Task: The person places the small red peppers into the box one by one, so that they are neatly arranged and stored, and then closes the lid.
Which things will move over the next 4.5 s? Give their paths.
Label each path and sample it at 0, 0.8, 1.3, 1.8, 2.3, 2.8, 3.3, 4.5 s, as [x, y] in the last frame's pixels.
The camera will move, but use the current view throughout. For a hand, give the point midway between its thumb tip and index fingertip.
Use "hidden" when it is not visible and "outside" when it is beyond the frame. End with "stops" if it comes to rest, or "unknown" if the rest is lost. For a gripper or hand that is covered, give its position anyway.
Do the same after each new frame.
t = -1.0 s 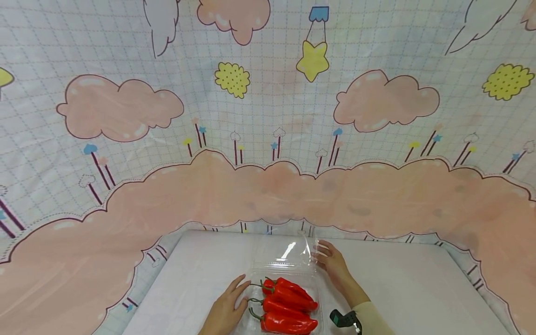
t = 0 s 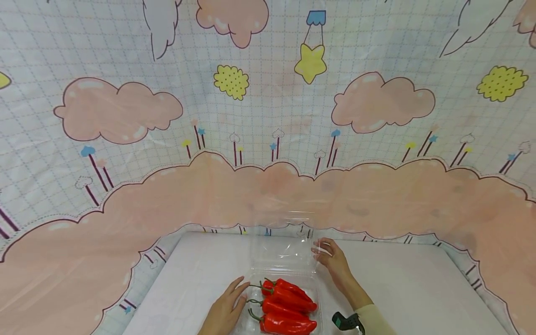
left hand: [243, 287] [235, 255] [234, 231] [238, 228] [239, 232] [238, 237] [236, 245] [240, 252]
right hand: [311, 248] [312, 253] [313, 258] [314, 260] [312, 254] [316, 250] [317, 253] [318, 256]

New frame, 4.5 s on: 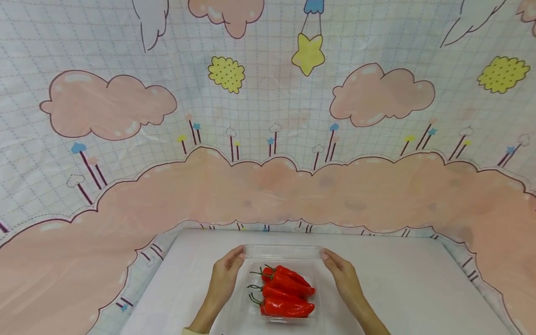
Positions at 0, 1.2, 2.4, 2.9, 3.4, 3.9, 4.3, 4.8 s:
left hand: [238, 249] [246, 259] [248, 273] [248, 275] [247, 280] [244, 282] stops
right hand: [316, 252] [316, 261] [311, 274] [310, 277] [313, 283] [315, 286] stops

